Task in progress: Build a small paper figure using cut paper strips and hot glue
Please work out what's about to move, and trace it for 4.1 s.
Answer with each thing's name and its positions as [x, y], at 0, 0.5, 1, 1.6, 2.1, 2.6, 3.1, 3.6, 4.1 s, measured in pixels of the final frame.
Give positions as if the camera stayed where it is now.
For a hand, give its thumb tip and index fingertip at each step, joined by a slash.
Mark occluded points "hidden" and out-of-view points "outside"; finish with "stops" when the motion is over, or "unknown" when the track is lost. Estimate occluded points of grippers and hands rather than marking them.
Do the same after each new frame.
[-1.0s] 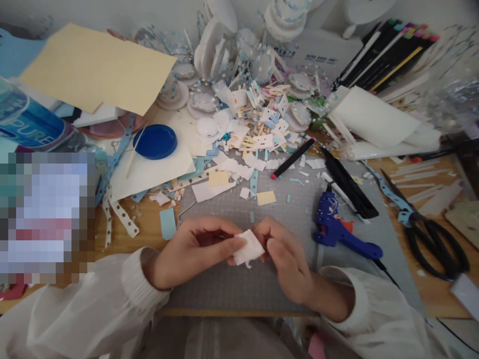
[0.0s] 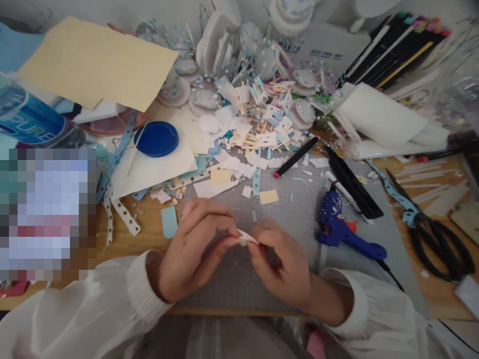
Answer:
small folded white paper piece: [246, 238] [240, 239] [244, 246] [244, 244] [245, 241] [213, 248] [227, 300] [226, 300] [215, 241]
left hand: [234, 234]/[237, 237] [244, 247]/[241, 228] [242, 242]/[244, 244] [240, 240]/[241, 241] [243, 241]/[238, 238] [228, 251]/[211, 247] [231, 341]/[226, 279] [198, 289]/[234, 298] [191, 254]/[211, 236]
right hand: [250, 245]/[249, 253] [252, 246]/[251, 256] [254, 248]/[258, 258] [250, 250]/[251, 257] [264, 238]/[257, 240] [436, 271]/[403, 271] [352, 243]/[350, 225] [432, 304]/[430, 306] [325, 325]/outside

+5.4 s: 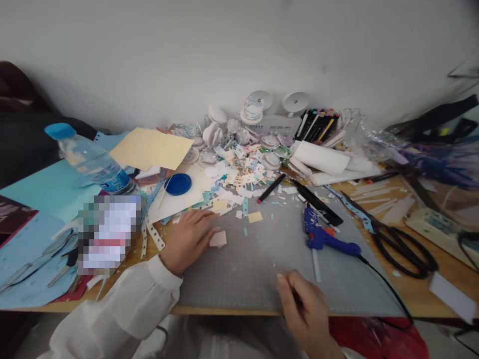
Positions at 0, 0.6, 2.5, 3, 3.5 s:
white tissue roll: [321, 159] [321, 159] [321, 159] [312, 154] [315, 207]
left hand: [216, 228]/[220, 215] [218, 207]/[221, 206] [195, 203]/[205, 207] [189, 256]/[200, 256] [248, 304]/[247, 226]
right hand: [276, 280]/[287, 303] [257, 271]/[258, 282] [339, 164]/[341, 168] [312, 155]/[330, 147] [300, 242]/[333, 184]

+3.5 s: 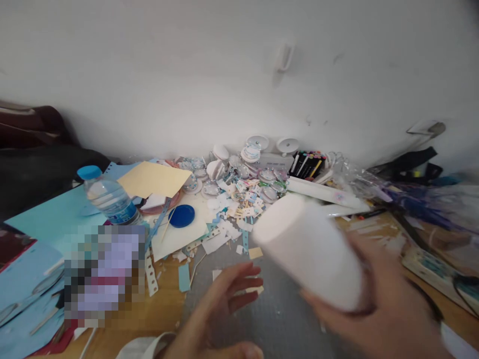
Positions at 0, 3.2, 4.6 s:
white tissue roll: [313, 252] [323, 213] [323, 213]
white tissue sheet: hidden [172, 316] [260, 346]
left hand: [257, 357]/[252, 269] [149, 290]/[148, 324] [220, 311]/[227, 310]
right hand: [302, 289]/[326, 231] [274, 348]/[252, 311] [265, 305]/[262, 312]

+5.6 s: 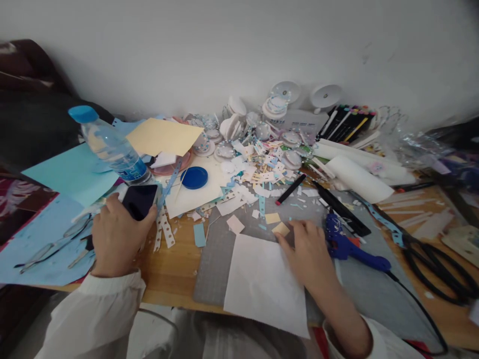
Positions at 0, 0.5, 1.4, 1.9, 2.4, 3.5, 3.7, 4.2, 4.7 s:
small yellow paper square: [281, 230] [281, 232] [310, 264] [259, 276] [275, 268] [248, 258] [248, 261] [247, 254] [246, 257]
white tissue sheet: [266, 283] [266, 283] [266, 283] [269, 287] [272, 296] [263, 280] [264, 282] [265, 279] [269, 280]
left hand: [155, 207]/[115, 194] [154, 208]/[110, 193] [173, 225]/[163, 198] [251, 324]/[261, 300] [257, 331]/[266, 320] [235, 282]/[242, 270] [235, 282]/[242, 269] [242, 284]/[255, 272] [255, 285]/[258, 270]
right hand: [279, 232]/[287, 227] [280, 231]/[284, 231] [311, 268]/[303, 266] [268, 274]/[256, 271] [280, 265]/[273, 258] [263, 276]/[253, 264] [266, 283]/[253, 266] [266, 280]/[253, 263] [280, 261]/[273, 246]

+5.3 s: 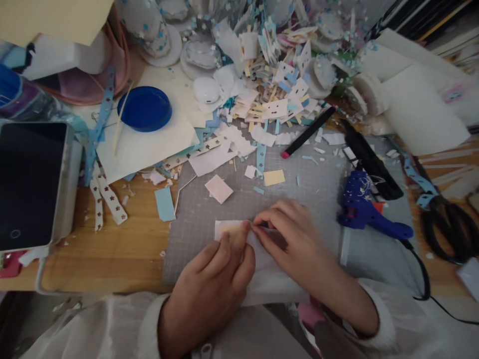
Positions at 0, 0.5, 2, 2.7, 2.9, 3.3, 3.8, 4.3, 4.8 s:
small yellow paper square: [231, 230] [231, 230] [231, 230] [231, 230] [231, 230] [232, 230] [235, 231] [242, 229] hidden
white tissue sheet: [262, 266] [261, 267] [260, 281] [263, 296] [263, 298] [266, 293] [259, 308] [195, 287] [197, 285]
left hand: [244, 268]/[248, 246] [245, 267]/[247, 247] [235, 275]/[250, 262] [234, 296]/[254, 272] [246, 309]/[264, 269] [244, 309]/[259, 270] [240, 325]/[252, 305] [196, 306]/[211, 285] [211, 228]/[211, 214]
right hand: [256, 226]/[256, 230] [255, 229]/[254, 233] [280, 269]/[268, 270] [276, 272]/[268, 274] [274, 278]/[267, 279] [273, 253]/[240, 247] [271, 260]/[240, 246] [250, 269]/[234, 243] [242, 233]/[229, 222]

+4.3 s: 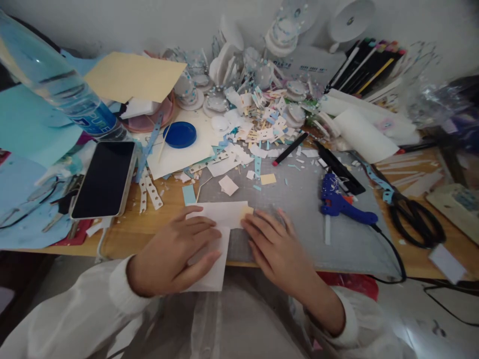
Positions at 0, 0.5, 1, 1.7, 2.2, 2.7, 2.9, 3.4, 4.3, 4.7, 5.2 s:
small yellow paper square: [246, 213] hidden hidden hidden [255, 194] stops
white tissue sheet: [214, 242] [214, 246] [225, 247] [226, 252] [225, 248] [223, 253] [228, 253] [231, 253] [231, 261] [230, 259] [230, 264]
left hand: [216, 249]/[225, 243] [224, 210]/[223, 201] [229, 209]/[230, 202] [234, 214]/[236, 221] [237, 210]/[239, 217] [236, 218]/[235, 225] [239, 214]/[238, 222] [235, 222]/[233, 230] [232, 235]/[227, 243] [238, 233]/[231, 241] [238, 242]/[223, 247]
right hand: [253, 242]/[240, 223] [246, 210]/[236, 205] [241, 211]/[242, 214] [241, 216]/[243, 218] [242, 215]/[242, 218] [238, 225]/[243, 228] [243, 221]/[243, 230] [241, 226]/[242, 233] [240, 243]/[243, 238] [240, 238]/[245, 241] [240, 244]/[245, 242]

